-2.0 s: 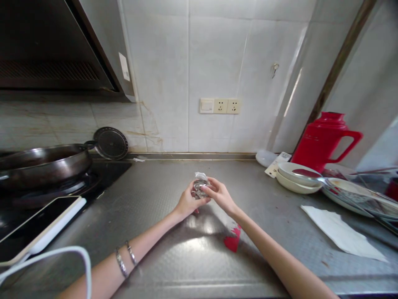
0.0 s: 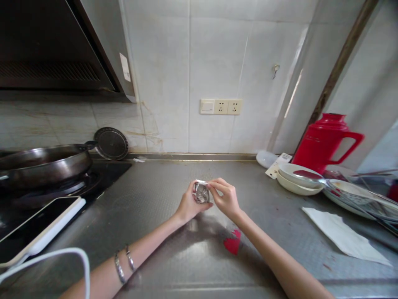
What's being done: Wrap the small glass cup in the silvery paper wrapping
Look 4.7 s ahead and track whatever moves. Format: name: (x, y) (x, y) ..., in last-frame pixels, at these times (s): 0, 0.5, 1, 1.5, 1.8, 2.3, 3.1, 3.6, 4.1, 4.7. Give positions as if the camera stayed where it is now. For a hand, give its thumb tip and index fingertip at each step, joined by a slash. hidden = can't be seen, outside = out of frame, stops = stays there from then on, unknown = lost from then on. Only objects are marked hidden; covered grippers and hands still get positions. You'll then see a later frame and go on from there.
small piece of silvery-white paper: (201, 183) (204, 181) (203, 183) (203, 182) (199, 187) (205, 178) (194, 192) (204, 180) (197, 188) (196, 188)
left hand: (213, 205)/(203, 184) (214, 208)/(203, 184) (211, 204)/(200, 182) (211, 210)/(204, 187) (210, 211)/(205, 187) (212, 210)/(205, 188) (208, 202)/(199, 184) (212, 205)/(203, 185) (209, 198)/(199, 183) (210, 207)/(206, 190)
right hand: (209, 185)/(204, 188) (210, 183)/(205, 186) (211, 186)/(205, 187) (210, 185)/(203, 185) (207, 189)/(200, 190) (212, 184)/(206, 184) (206, 198)/(195, 194) (210, 184)/(205, 184) (209, 194)/(198, 189) (208, 195)/(197, 190)

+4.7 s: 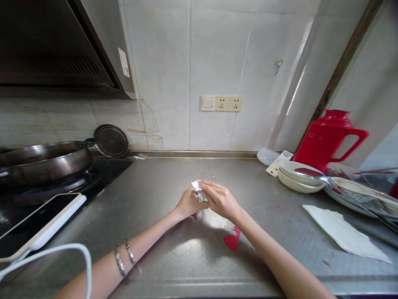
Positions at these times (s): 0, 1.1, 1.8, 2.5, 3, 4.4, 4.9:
small glass cup: (201, 195) (199, 187) (198, 185) (196, 184) (202, 188) (203, 191) (200, 189)
small piece of silvery-white paper: (196, 185) (200, 181) (204, 176) (206, 174) (201, 175) (201, 174) (207, 175)
left hand: (210, 203)/(206, 187) (210, 195)/(201, 184) (210, 194)/(201, 182) (208, 192)/(198, 179) (213, 200)/(202, 180) (208, 204)/(203, 178) (210, 202)/(200, 178)
right hand: (208, 192)/(197, 187) (208, 186)/(200, 182) (210, 183)/(203, 179) (213, 181)/(206, 178) (206, 179)/(201, 178) (207, 176)/(201, 183) (208, 179)/(208, 181)

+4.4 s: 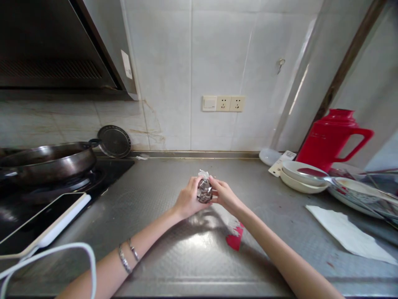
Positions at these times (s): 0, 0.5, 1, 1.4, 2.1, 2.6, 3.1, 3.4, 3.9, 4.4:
small piece of silvery-white paper: (203, 174) (209, 175) (203, 180) (199, 184) (210, 173) (200, 182) (204, 179) (202, 181) (200, 183) (194, 193)
left hand: (210, 203)/(205, 178) (212, 202)/(202, 178) (213, 208)/(207, 182) (213, 209)/(208, 184) (213, 205)/(205, 180) (210, 195)/(199, 178) (215, 201)/(205, 182) (212, 197)/(201, 180) (215, 207)/(208, 188) (208, 202)/(202, 183)
right hand: (209, 176)/(203, 183) (210, 179)/(210, 181) (209, 183)/(204, 185) (207, 187)/(199, 186) (215, 179)/(210, 180) (209, 189)/(201, 187) (212, 185)/(205, 183) (210, 190)/(204, 190) (208, 188)/(203, 189) (202, 198)/(196, 199)

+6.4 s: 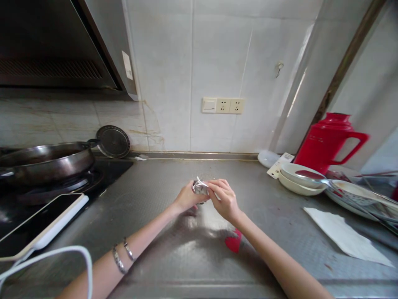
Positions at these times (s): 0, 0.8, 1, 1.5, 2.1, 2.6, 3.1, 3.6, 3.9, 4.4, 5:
small glass cup: hidden (200, 188) (203, 192) (200, 188) (205, 191) (203, 189) (202, 191) (202, 190) (199, 188) (204, 196) (202, 192)
small piece of silvery-white paper: (201, 184) (209, 175) (206, 177) (204, 175) (207, 175) (208, 176) (206, 178) (205, 180) (202, 183) (198, 185) (195, 191)
right hand: (209, 191)/(202, 187) (215, 181)/(211, 180) (209, 181)/(207, 181) (203, 188)/(205, 176) (207, 181)/(205, 177) (210, 179)/(208, 180) (212, 181)/(208, 180) (210, 186)/(203, 183) (210, 189)/(202, 187) (208, 190)/(197, 187) (208, 196)/(194, 192)

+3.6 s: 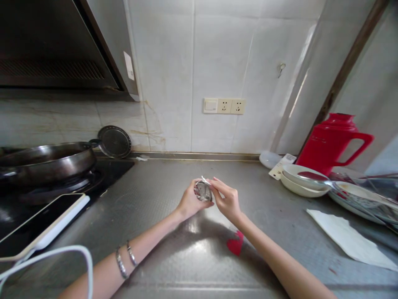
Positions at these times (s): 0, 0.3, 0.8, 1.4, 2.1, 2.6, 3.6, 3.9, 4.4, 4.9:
small glass cup: (203, 191) (200, 189) (206, 197) (203, 193) (204, 192) (202, 186) (202, 186) (201, 187) (198, 185) (198, 184)
small piece of silvery-white paper: (206, 181) (203, 184) (199, 186) (196, 192) (202, 181) (196, 189) (208, 177) (204, 180) (198, 185) (200, 185)
left hand: (214, 204)/(204, 182) (212, 200)/(201, 179) (215, 210)/(214, 188) (215, 207)/(207, 183) (214, 204)/(208, 185) (211, 199)/(204, 184) (213, 197)/(205, 184) (213, 197)/(204, 183) (209, 192)/(202, 184) (210, 193)/(203, 183)
right hand: (212, 187)/(204, 184) (211, 190)/(203, 188) (209, 191)/(198, 187) (209, 197)/(195, 193) (211, 188)/(201, 182) (212, 195)/(198, 189) (215, 186)/(207, 180) (212, 188)/(204, 182) (210, 192)/(201, 185) (211, 193)/(201, 186)

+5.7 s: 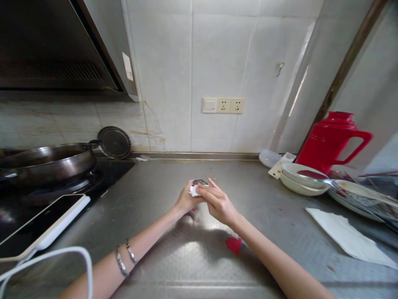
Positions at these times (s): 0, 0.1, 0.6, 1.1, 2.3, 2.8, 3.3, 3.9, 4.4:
small glass cup: (200, 185) (198, 185) (199, 185) (201, 188) (203, 192) (204, 191) (203, 191) (201, 194) (203, 191)
small piece of silvery-white paper: (194, 191) (192, 192) (209, 173) (202, 176) (207, 177) (209, 177) (206, 177) (198, 184) (206, 175)
left hand: (208, 198)/(201, 186) (206, 198)/(199, 185) (208, 193)/(200, 182) (212, 197)/(204, 181) (212, 208)/(204, 175) (212, 206)/(205, 179) (210, 206)/(204, 180) (209, 204)/(206, 182) (210, 205)/(204, 178)
right hand: (208, 196)/(194, 192) (206, 198)/(192, 194) (216, 177)/(211, 175) (207, 185)/(202, 178) (209, 179)/(205, 181) (211, 179)/(209, 183) (211, 182)/(204, 180) (209, 195)/(195, 187) (214, 183)/(207, 176)

